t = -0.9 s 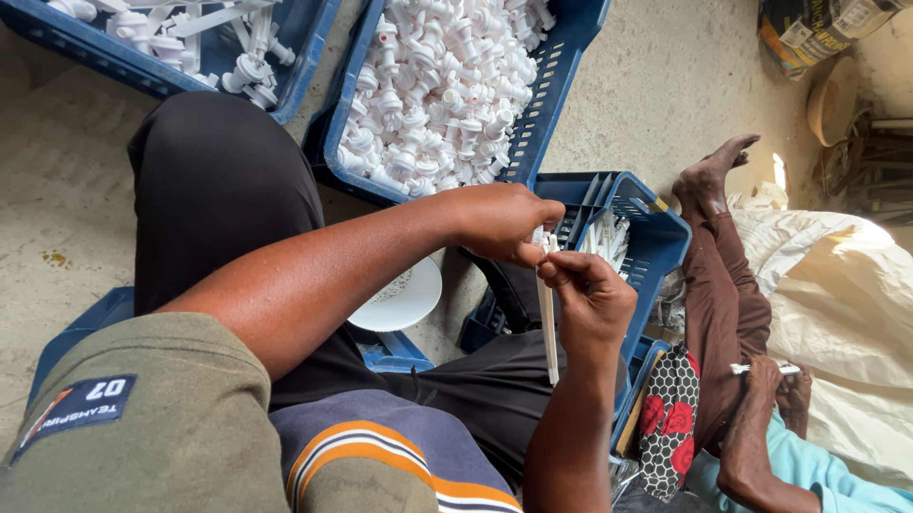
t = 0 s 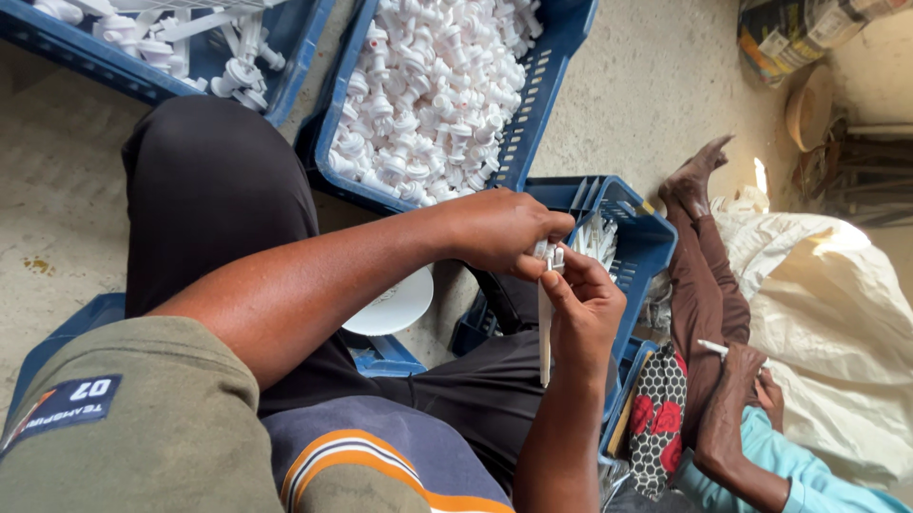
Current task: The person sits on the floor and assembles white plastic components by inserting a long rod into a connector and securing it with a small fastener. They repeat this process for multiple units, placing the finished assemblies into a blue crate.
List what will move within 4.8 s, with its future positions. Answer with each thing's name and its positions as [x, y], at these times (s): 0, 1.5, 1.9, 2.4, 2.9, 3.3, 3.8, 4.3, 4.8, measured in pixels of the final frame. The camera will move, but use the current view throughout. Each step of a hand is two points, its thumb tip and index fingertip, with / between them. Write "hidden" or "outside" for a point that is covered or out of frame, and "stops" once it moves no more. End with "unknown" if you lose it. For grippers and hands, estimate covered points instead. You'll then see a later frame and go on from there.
white plastic rod and connector assembly: [546, 296] [571, 253] [560, 239] [326, 115] outside stops
long white plastic rod: hidden hidden hidden hidden hidden hidden [637, 343] [616, 238] [552, 245]
round white plastic connector: hidden hidden hidden hidden hidden hidden hidden [508, 176] [510, 157]
left hand: [542, 280]/[549, 243] [556, 254]/[576, 219] [536, 240]/[553, 204] outside [388, 147]/[396, 136] [403, 132]/[410, 125] [446, 163]/[446, 124] [517, 209]/[516, 155] [531, 181]/[518, 136]
right hand: [547, 276]/[558, 249] [560, 256]/[586, 247] [540, 242]/[581, 226] [631, 211]/[657, 198] [549, 309]/[553, 311] [526, 334]/[536, 329] [620, 357]/[644, 338] [615, 254]/[608, 234] [545, 245]/[549, 224]

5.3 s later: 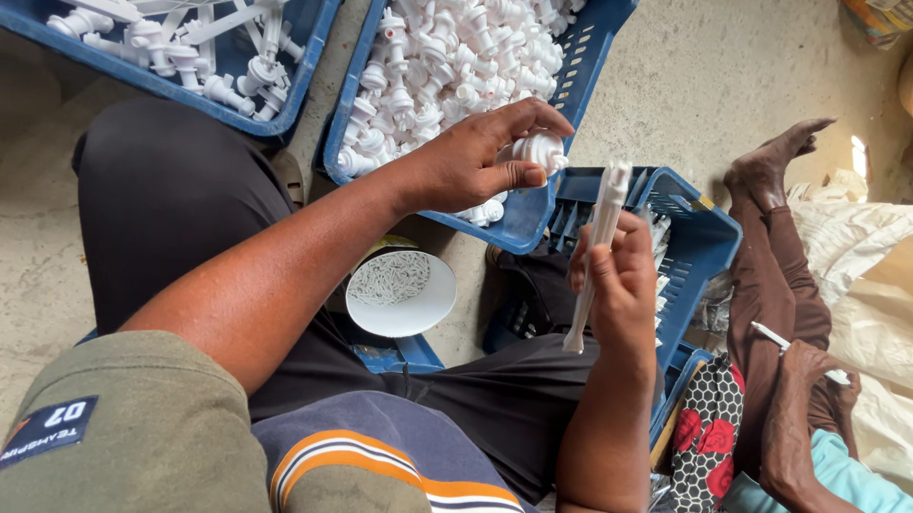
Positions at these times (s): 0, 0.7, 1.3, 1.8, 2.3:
long white plastic rod: [598, 254] [580, 253] [571, 276] [577, 249] [577, 249]
round white plastic connector: [538, 152] [548, 180] [544, 192] [548, 210] [552, 223]
left hand: [549, 181]/[567, 134] [562, 210]/[578, 171] [568, 226]/[575, 195] [568, 238]/[577, 210] [565, 248]/[570, 217]
right hand: [598, 243]/[598, 214] [576, 253]/[587, 218] [560, 249]/[571, 221] [565, 241]/[576, 216] [568, 248]/[568, 228]

